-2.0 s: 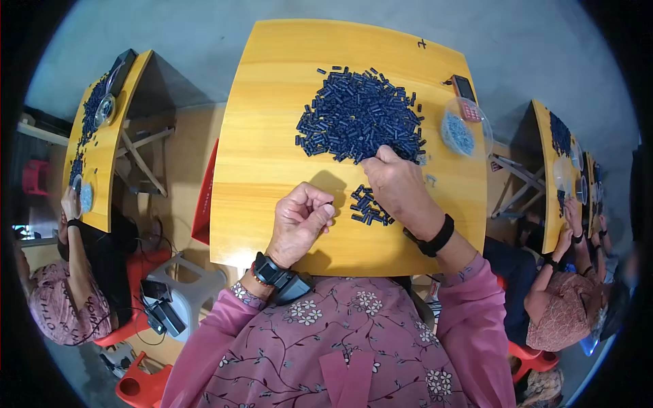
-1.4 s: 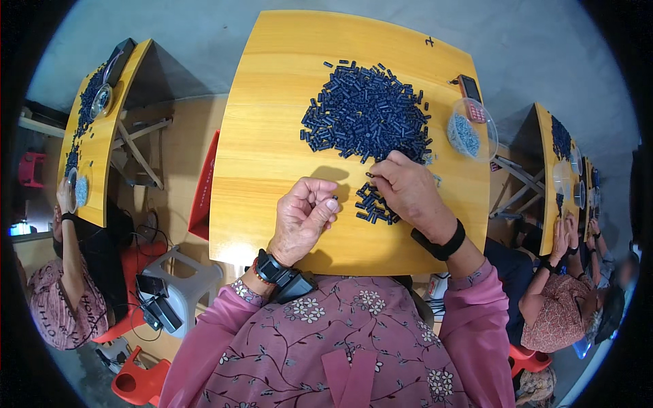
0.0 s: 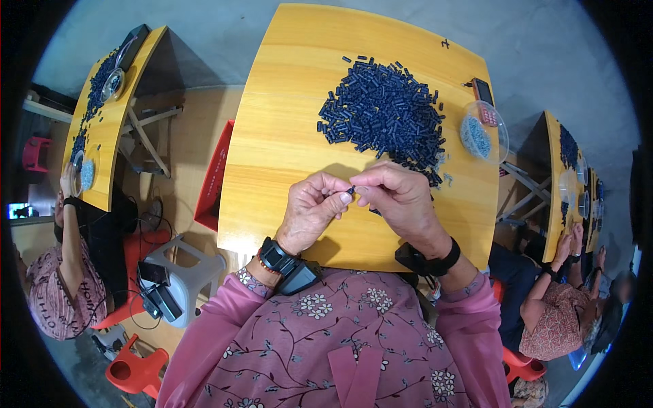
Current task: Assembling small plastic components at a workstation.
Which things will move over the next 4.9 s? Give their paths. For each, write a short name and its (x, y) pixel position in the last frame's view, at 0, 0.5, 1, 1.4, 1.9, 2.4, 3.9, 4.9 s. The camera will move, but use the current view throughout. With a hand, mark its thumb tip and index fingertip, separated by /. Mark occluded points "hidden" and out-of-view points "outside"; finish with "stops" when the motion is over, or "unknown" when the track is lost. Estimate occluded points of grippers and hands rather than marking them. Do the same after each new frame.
small dark blue plastic tube: (350, 191) (346, 192) (347, 185) (329, 172) (336, 179) (339, 178) (344, 180) (345, 182)
left hand: (348, 195)/(347, 191) (346, 195)/(347, 192) (343, 185)/(346, 184) (325, 173)/(328, 175) (332, 181)/(333, 175) (337, 181)/(337, 176) (340, 183)/(343, 178) (342, 185)/(342, 184)
right hand: (361, 189)/(356, 183) (357, 193)/(351, 189) (352, 204)/(350, 173) (371, 177)/(363, 166) (365, 186)/(361, 181) (352, 189)/(343, 181) (356, 174)/(355, 164) (354, 188)/(346, 174)

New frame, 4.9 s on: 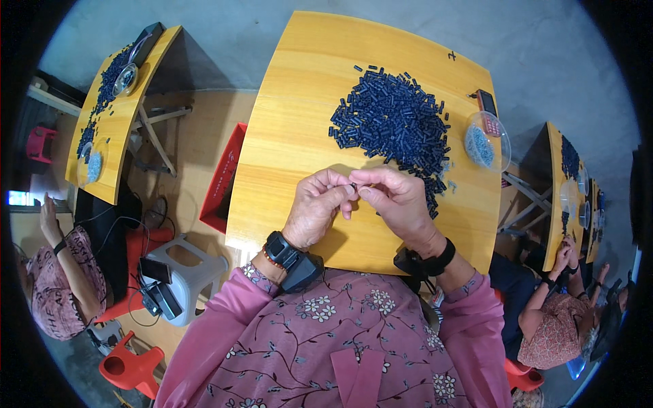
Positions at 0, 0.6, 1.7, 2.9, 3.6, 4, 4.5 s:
left hand: (350, 188)/(351, 187) (349, 185)/(356, 184) (355, 193)/(357, 195) (240, 172)/(239, 166) (312, 161)/(307, 120) (358, 167)/(359, 129) (369, 200)/(370, 157)
right hand: (362, 192)/(355, 178) (352, 198)/(354, 177) (356, 204)/(367, 193) (405, 211)/(408, 195) (460, 210)/(459, 200) (455, 212)/(455, 203) (455, 208)/(452, 199)

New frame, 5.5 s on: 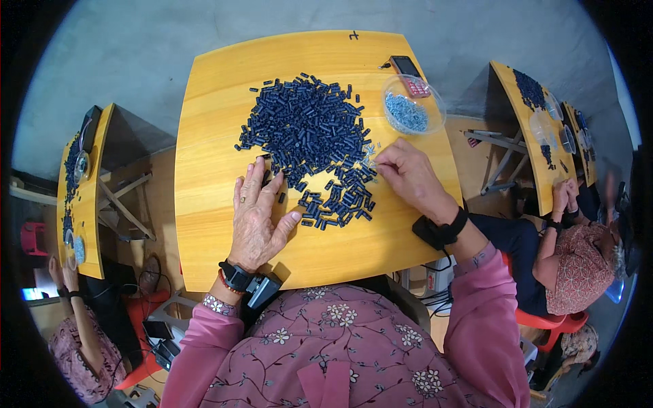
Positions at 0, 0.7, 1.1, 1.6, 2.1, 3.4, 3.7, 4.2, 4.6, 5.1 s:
small dark blue plastic tube: hidden hidden (373, 174) (380, 170) (291, 215) (286, 211) stops
tiny light blue plastic clip: hidden hidden hidden hidden hidden (383, 167) (325, 205) (285, 213) stops
left hand: (298, 212)/(279, 175) (298, 213)/(278, 177) (298, 214)/(278, 177) (287, 208)/(277, 177) (285, 213)/(280, 206) (284, 216)/(285, 208) (281, 216)/(284, 210) (281, 215)/(280, 206) stops
right hand: (384, 166)/(382, 161) (395, 163)/(394, 159) (384, 176)/(383, 171) (386, 176)/(387, 175) (298, 223)/(299, 220) (384, 171)/(385, 169) (333, 205)/(334, 203) (292, 210)/(287, 208) stops

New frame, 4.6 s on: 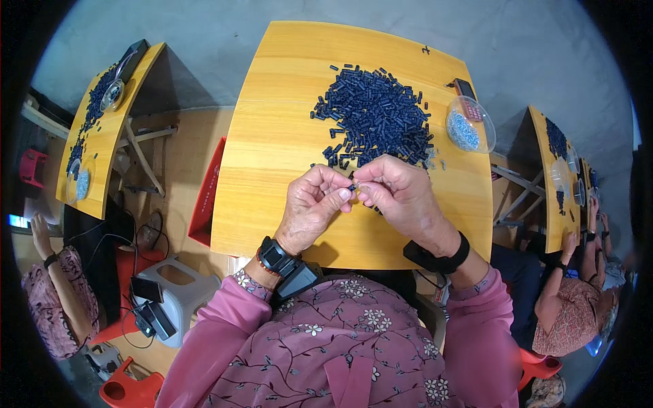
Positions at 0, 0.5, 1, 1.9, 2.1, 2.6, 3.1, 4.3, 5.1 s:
small dark blue plastic tube: (351, 188) (349, 186) (347, 183) (349, 184) (349, 186) (345, 183) (350, 195) (334, 176) (334, 175)
left hand: (348, 191)/(348, 184) (347, 189)/(348, 182) (345, 187)/(347, 179) (346, 186)/(346, 182) (347, 188)/(346, 186) (343, 187)/(343, 183) (347, 195)/(347, 193) (334, 177)/(336, 169) (332, 176)/(334, 171)
right hand: (363, 187)/(361, 178) (363, 190)/(358, 180) (366, 180)/(359, 175) (360, 182)/(355, 177) (361, 185)/(358, 180) (360, 191)/(353, 183) (362, 202)/(357, 196) (361, 161)/(358, 158) (361, 162)/(364, 159)

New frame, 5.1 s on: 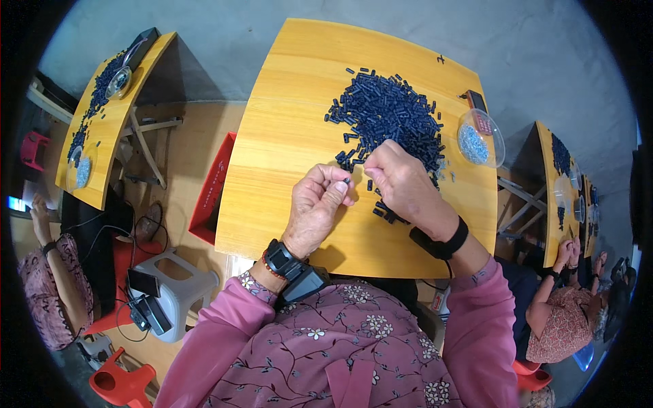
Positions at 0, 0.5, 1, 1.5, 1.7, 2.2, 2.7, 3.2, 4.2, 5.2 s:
small dark blue plastic tube: (346, 181) (346, 181) (352, 184) (353, 183) (354, 184) (353, 187) (356, 185) (357, 184) (355, 188) (374, 221)
left hand: (345, 182)/(347, 177) (346, 181)/(347, 175) (353, 185)/(350, 179) (351, 187)/(347, 184) (352, 188)/(348, 186) (351, 190)/(349, 189) (354, 189)/(350, 185) (354, 189)/(350, 187) (354, 190)/(350, 188) (370, 224)/(369, 222)
right hand: (374, 170)/(378, 167) (373, 169)/(367, 164) (369, 171)/(363, 164) (367, 176)/(360, 170) (366, 176)/(359, 170) (364, 184)/(359, 175) (370, 179)/(364, 173) (368, 181)/(362, 176) (365, 183)/(359, 178) (383, 215)/(379, 213)

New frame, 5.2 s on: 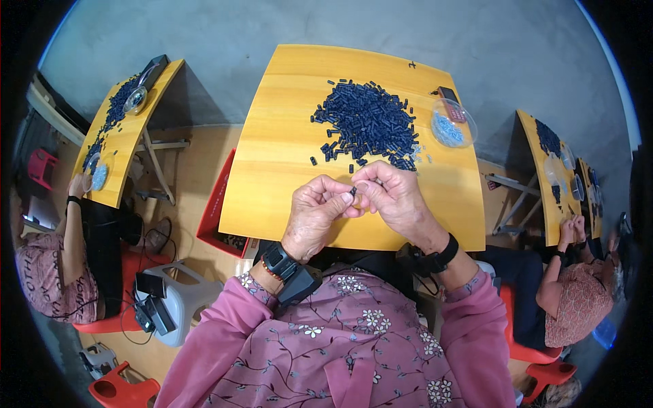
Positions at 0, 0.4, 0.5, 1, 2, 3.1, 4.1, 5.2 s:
small dark blue plastic tube: (353, 191) (354, 208) (354, 208) (352, 212) hidden (357, 218) (355, 213) hidden
left hand: (350, 193)/(350, 193) (348, 210)/(352, 208) (349, 211)/(352, 207) (347, 213)/(350, 211) (348, 215)/(355, 221) (351, 219)/(354, 226) (348, 216)/(349, 221) (226, 168)/(222, 171)
right hand: (360, 184)/(357, 184) (362, 202)/(362, 201) (363, 204)/(362, 203) (358, 212)/(356, 207) (352, 236)/(356, 220) (353, 236)/(354, 219) (352, 230)/(351, 215) (433, 188)/(432, 182)

